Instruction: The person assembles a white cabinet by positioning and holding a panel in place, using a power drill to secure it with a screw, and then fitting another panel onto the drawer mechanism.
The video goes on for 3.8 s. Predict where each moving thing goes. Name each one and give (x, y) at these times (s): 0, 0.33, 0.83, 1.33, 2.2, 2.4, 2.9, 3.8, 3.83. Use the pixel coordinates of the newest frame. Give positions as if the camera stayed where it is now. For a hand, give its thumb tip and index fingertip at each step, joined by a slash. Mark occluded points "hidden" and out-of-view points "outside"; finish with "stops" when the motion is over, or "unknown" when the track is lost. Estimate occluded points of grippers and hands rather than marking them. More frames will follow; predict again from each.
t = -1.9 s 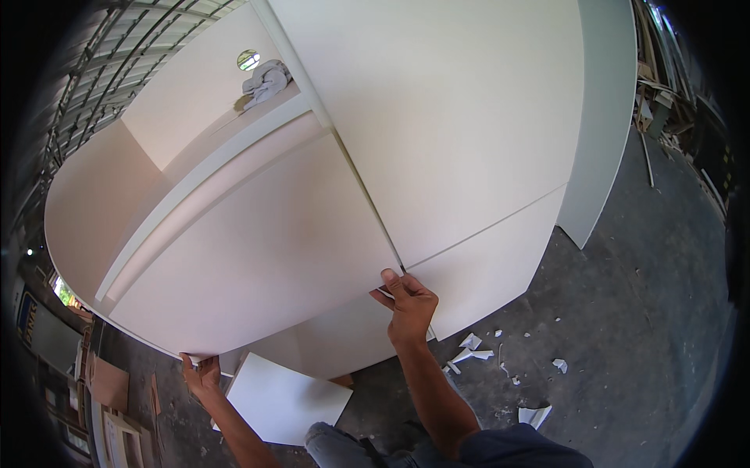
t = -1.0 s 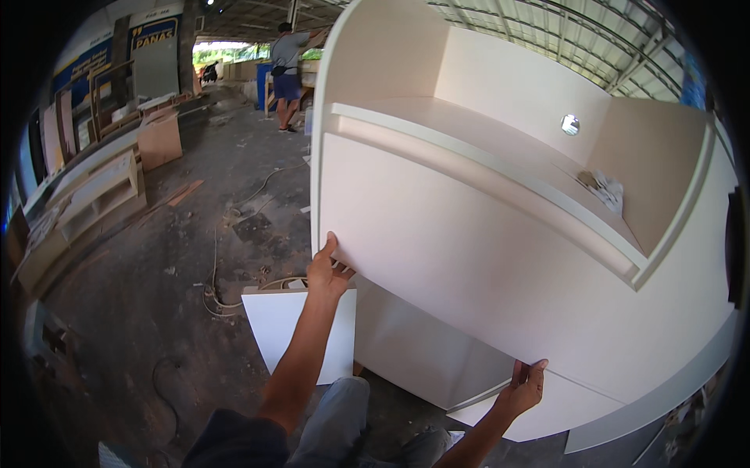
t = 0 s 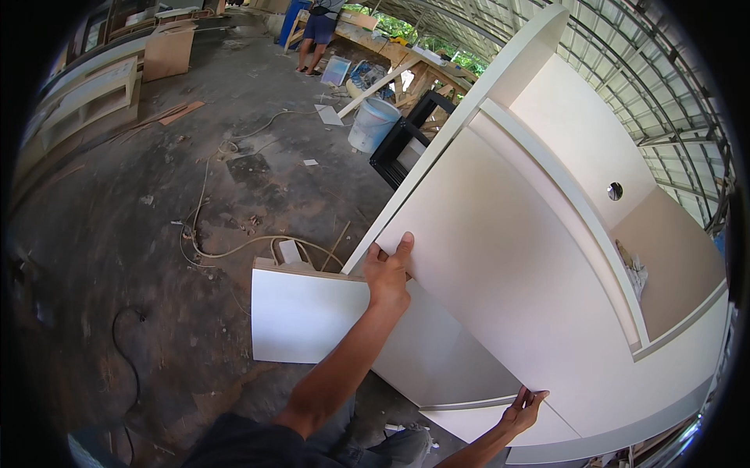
white drawer front panel: (513, 261) (520, 261) (516, 260) (515, 259) (517, 262) (507, 282) (508, 278) (518, 275) (519, 275)
left hand: (411, 235)/(397, 235) (420, 235)/(402, 236) (422, 234)/(404, 235) (422, 234)/(402, 236) (404, 238)/(391, 243) (392, 226)/(385, 231) (383, 209)/(373, 215) (378, 191)/(366, 201) (379, 192)/(364, 201)
right hand: (551, 394)/(539, 387) (557, 392)/(542, 387) (561, 390)/(545, 388) (560, 389)/(545, 387) (549, 392)/(538, 387) (546, 383)/(530, 382) (539, 381)/(525, 381) (538, 374)/(519, 384) (538, 373)/(518, 383)

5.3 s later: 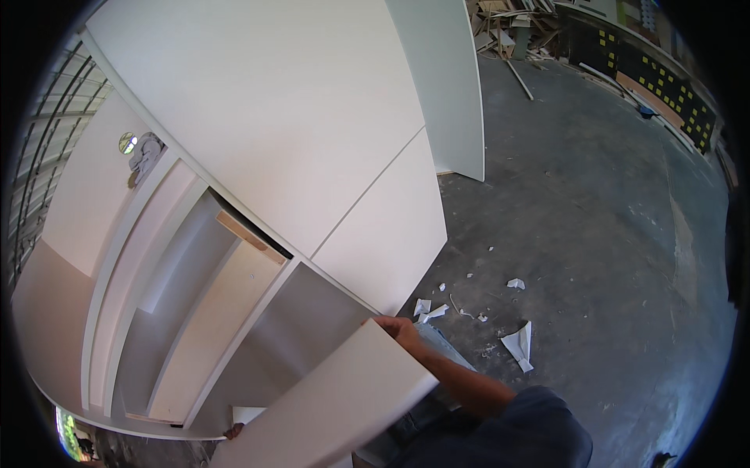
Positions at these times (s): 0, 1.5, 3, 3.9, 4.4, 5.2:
white drawer front panel: (328, 412) (339, 446) (295, 415) (202, 333) (192, 321) (186, 311)
left hand: (208, 451)/(212, 423) (216, 453)/(218, 436) (236, 451)/(228, 442) (189, 434)/(205, 420) (183, 434)/(200, 420) (174, 430)/(189, 422)
right hand: (371, 336)/(367, 321) (400, 65)/(404, 62) (368, 335)/(348, 333) (288, 275)/(289, 282) (289, 274)/(288, 283) (281, 274)/(289, 283)

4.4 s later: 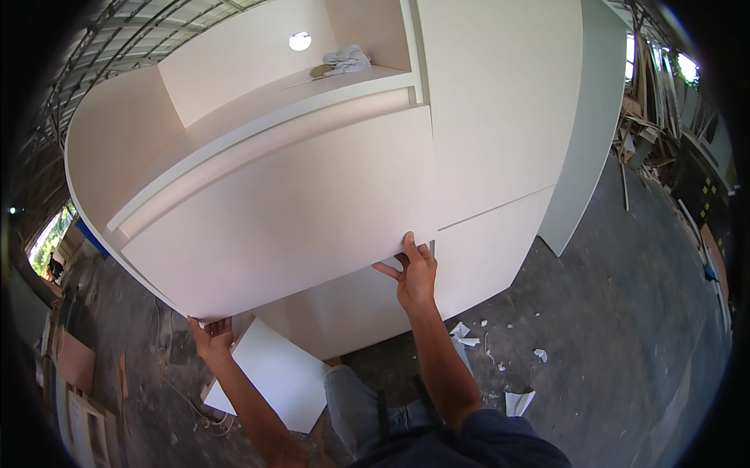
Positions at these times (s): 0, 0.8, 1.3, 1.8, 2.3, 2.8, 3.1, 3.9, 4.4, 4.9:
white drawer front panel: (281, 220) (282, 208) (288, 203) (289, 198) (286, 198) (286, 198) (287, 199) (290, 195) (286, 199) (280, 217)
left hand: (184, 313)/(207, 311) (178, 304)/(196, 306) (174, 296)/(195, 301) (170, 292)/(186, 298) (169, 292)/(187, 301) (169, 290)/(188, 302) stops

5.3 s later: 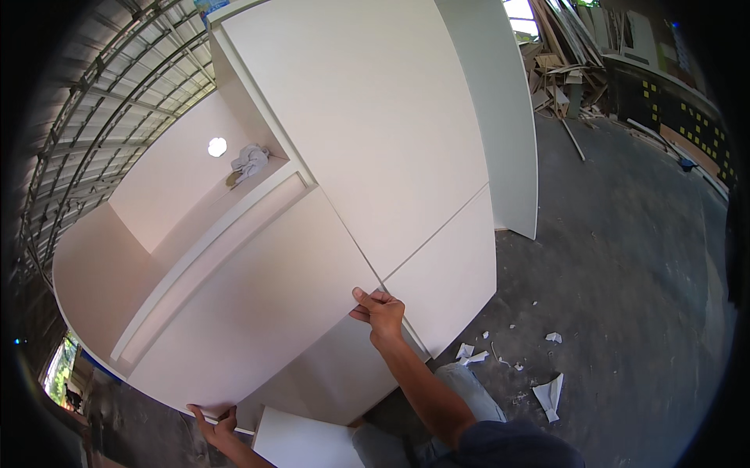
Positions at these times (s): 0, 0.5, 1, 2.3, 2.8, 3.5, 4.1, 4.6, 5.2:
white drawer front panel: (248, 310) (249, 306) (250, 309) (254, 297) (250, 291) (249, 290) (240, 324) (226, 334) (242, 311)
right hand: (357, 289)/(366, 297) (356, 288)/(365, 297) (357, 288)/(366, 297) (352, 287)/(359, 299) (354, 287)/(359, 299) (354, 288)/(359, 300) (355, 319)/(361, 317) (359, 334)/(366, 327) (346, 305)/(351, 303)

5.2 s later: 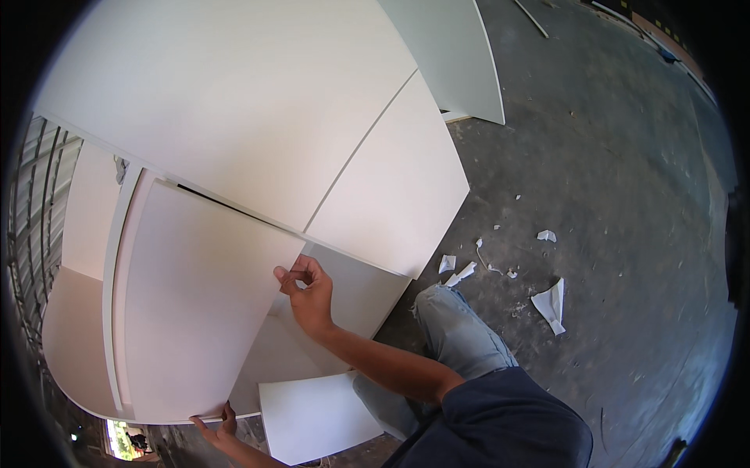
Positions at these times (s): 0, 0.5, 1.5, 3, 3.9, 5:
white drawer front panel: (195, 307) (199, 297) (196, 290) (209, 312) (189, 315) (185, 309)
left hand: (189, 413)/(212, 408) (190, 416)/(214, 405) (191, 412)/(216, 404) (199, 406)/(216, 391) (194, 397)/(205, 391) (194, 392)/(208, 389)
right hand: (278, 268)/(286, 262) (276, 264)/(285, 259) (277, 255)/(290, 263) (294, 238)/(306, 244) (298, 208)/(308, 212) (298, 200)/(309, 201)

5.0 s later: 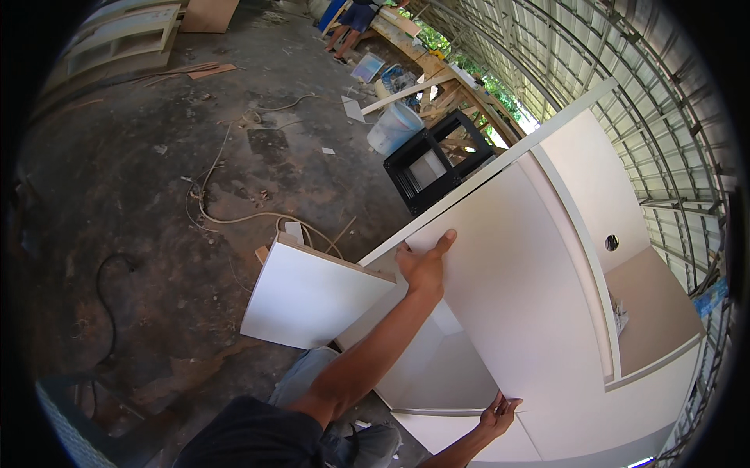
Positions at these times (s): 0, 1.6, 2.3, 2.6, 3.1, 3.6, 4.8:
white drawer front panel: (516, 278) (508, 300) (515, 298) (508, 284) (509, 293) (505, 297) (517, 282)
left hand: (452, 230)/(428, 229) (421, 202)/(407, 210) (418, 182)/(397, 189) (414, 176)/(386, 182) (415, 181)/(384, 192) (421, 200)/(393, 215) (444, 228)/(416, 228)
right hand: (525, 401)/(512, 393) (512, 396)/(501, 398) (511, 388)/(498, 391) (505, 378)/(494, 380) (508, 386)/(496, 389) (512, 396)/(501, 397) (522, 399)/(509, 392)

